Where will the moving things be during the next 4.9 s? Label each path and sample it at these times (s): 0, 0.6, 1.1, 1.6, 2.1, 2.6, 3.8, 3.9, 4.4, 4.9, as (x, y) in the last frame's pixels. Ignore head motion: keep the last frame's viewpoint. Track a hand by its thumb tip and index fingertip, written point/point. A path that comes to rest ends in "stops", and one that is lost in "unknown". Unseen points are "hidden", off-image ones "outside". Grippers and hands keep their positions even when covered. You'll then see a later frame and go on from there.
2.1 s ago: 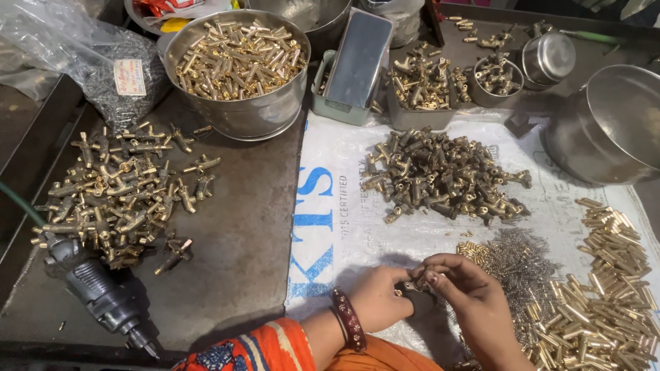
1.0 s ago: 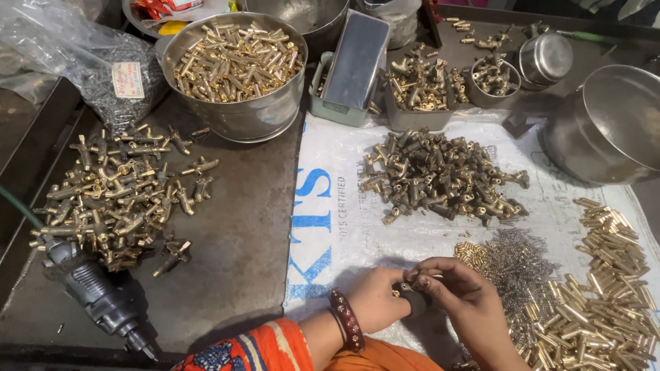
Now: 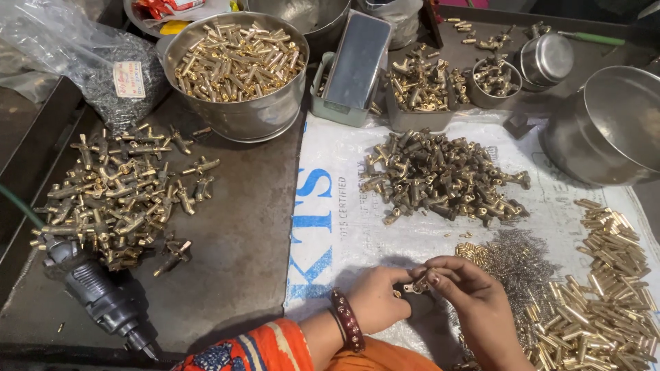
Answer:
brass valve fitting: (409, 288) (402, 287) (395, 304) (396, 297) (397, 295) (385, 298) (392, 305) (390, 305) (377, 283) hidden
brass valve fitting: hidden hidden hidden hidden hidden hidden (495, 211) (480, 221) (382, 237) (390, 254)
left hand: (407, 303)/(424, 281) (407, 305)/(416, 295) (416, 288)/(427, 288) (408, 278)/(418, 280) (412, 275)/(414, 288) (391, 264)/(398, 276) (411, 280)/(420, 286) (414, 280)/(423, 285) (383, 254)/(392, 232) (391, 271)/(402, 249)
right hand: (437, 278)/(430, 266) (434, 289)/(428, 278) (446, 279)/(444, 256) (455, 241)/(457, 231) (458, 244)/(460, 236) (418, 292)/(415, 277) (493, 221)/(501, 211) (494, 231)/(502, 220) (422, 286)/(414, 266) (421, 277)/(420, 257)

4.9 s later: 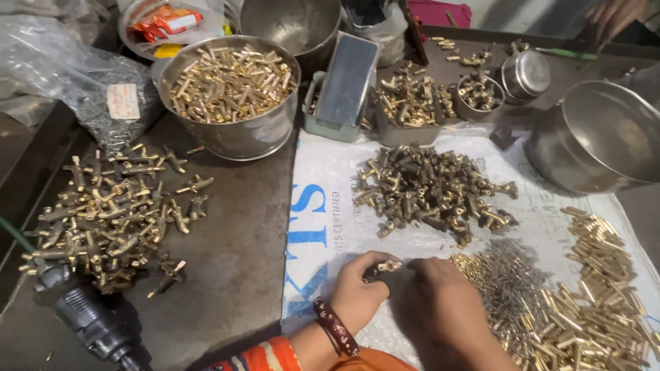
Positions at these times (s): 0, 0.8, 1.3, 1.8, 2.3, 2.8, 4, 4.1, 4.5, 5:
brass valve fitting: (384, 268) (423, 351) (402, 303) (398, 307) hidden hidden (440, 357) (438, 357) (415, 365) (404, 309)
left hand: (385, 285)/(395, 263) (418, 357)/(437, 344) (415, 324)/(428, 313) (410, 322)/(415, 310) (258, 235)/(259, 212) (324, 267)/(345, 240) outside/(453, 358) outside/(453, 360) (428, 345)/(431, 361) (410, 276)/(420, 306)
right hand: (414, 290)/(413, 271) (431, 280)/(427, 265) (405, 306)/(389, 277) (422, 314)/(423, 302) (580, 291)/(581, 283) (568, 274)/(560, 258) (462, 356)/(451, 340) (459, 350)/(448, 334) (444, 356)/(439, 320) (448, 288)/(448, 280)

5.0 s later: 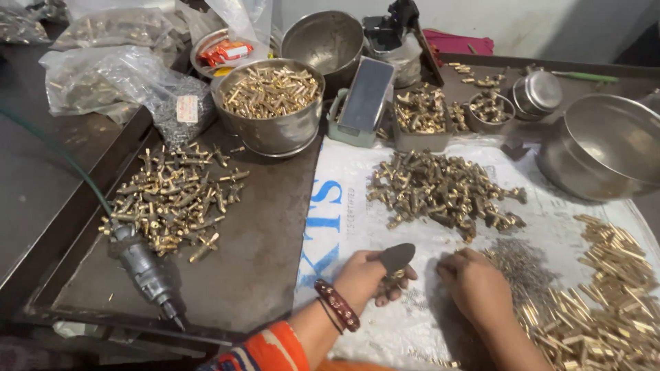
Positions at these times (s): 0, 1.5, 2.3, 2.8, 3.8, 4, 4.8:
brass valve fitting: hidden (388, 220) (382, 219) (382, 236) (391, 251) (407, 266) (400, 289)
left hand: (399, 249)/(408, 278) (405, 254)/(412, 270) (383, 236)/(379, 221) (380, 245)/(387, 231) (394, 265)/(410, 248) (405, 282)/(423, 269) (413, 269)/(421, 279)
right hand: (441, 272)/(442, 266) (429, 272)/(430, 267) (407, 323)/(402, 312) unknown

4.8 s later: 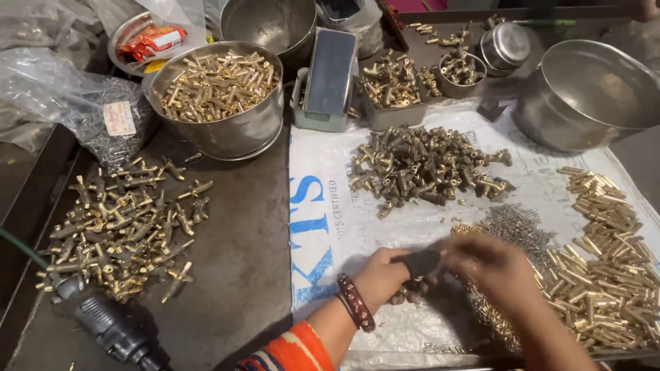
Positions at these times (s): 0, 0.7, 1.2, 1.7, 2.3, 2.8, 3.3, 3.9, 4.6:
brass valve fitting: (410, 283) (403, 269) (410, 280) (402, 270) (403, 270) (410, 279) hidden hidden hidden
brass valve fitting: hidden hidden hidden hidden hidden hidden (480, 197) (395, 246) (413, 257)
left hand: (424, 263)/(433, 272) (405, 237)/(417, 266) (427, 239)/(451, 249) (405, 237)/(419, 268) (402, 235)/(415, 259) (420, 248)/(430, 269) (422, 249)/(429, 265) (405, 253)/(406, 239) (426, 269)/(433, 259)
right hand: (450, 261)/(447, 243) (444, 236)/(441, 224) (427, 264)/(421, 265) (454, 224)/(451, 215) (426, 268)/(425, 253) (438, 261)/(440, 249) (488, 200)/(489, 190) (421, 287)/(420, 275) (472, 245)/(469, 242)

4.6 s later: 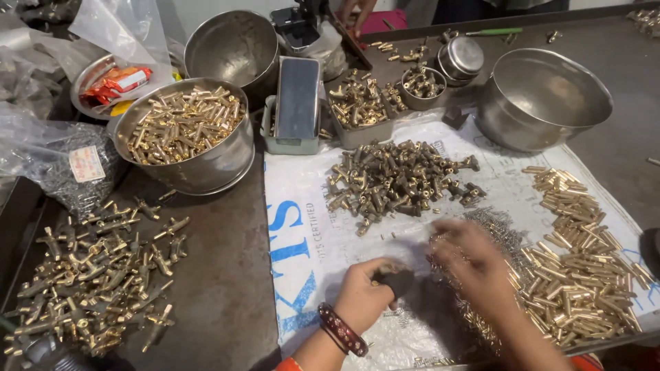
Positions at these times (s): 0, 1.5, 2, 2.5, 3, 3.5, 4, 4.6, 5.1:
brass valve fitting: (388, 271) (389, 280) (373, 274) (383, 270) hidden hidden hidden hidden hidden
brass valve fitting: hidden hidden (473, 195) (473, 195) (463, 194) (369, 252) (334, 245) (380, 289) (431, 338)
left hand: (401, 282)/(407, 271) (391, 264)/(399, 278) (366, 247)/(384, 263) (375, 248)/(384, 262) (399, 279)/(406, 280) (378, 254)/(389, 252) (323, 233)/(331, 222) (382, 300)/(386, 274) (443, 349)/(434, 324)
right hand: (443, 252)/(440, 250) (415, 241)/(407, 225) (401, 250)/(400, 240) (396, 275)/(400, 262) (470, 205)/(469, 186) (439, 250)/(441, 236) (443, 288)/(454, 283) (465, 290)/(455, 271) (445, 336)/(439, 325)

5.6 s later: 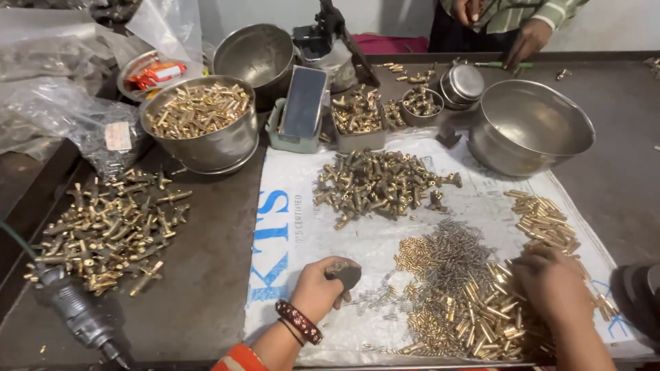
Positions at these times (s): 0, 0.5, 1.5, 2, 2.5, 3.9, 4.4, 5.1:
brass valve fitting: (336, 268) (353, 273) (327, 264) (337, 268) (334, 244) (346, 253) hidden hidden
left hand: (340, 286)/(357, 268) (355, 290)/(370, 277) (330, 248)/(345, 262) (340, 245)/(352, 272) (333, 228)/(352, 243) (349, 232)/(363, 243) (334, 224)/(343, 235) (364, 259)/(367, 245)
right hand: (521, 269)/(520, 261) (413, 261)/(405, 244) (336, 328)/(330, 315) (363, 259)/(358, 251) (353, 246)/(349, 237) (361, 253)/(361, 245) (341, 321)/(338, 313) (430, 207)/(430, 199)

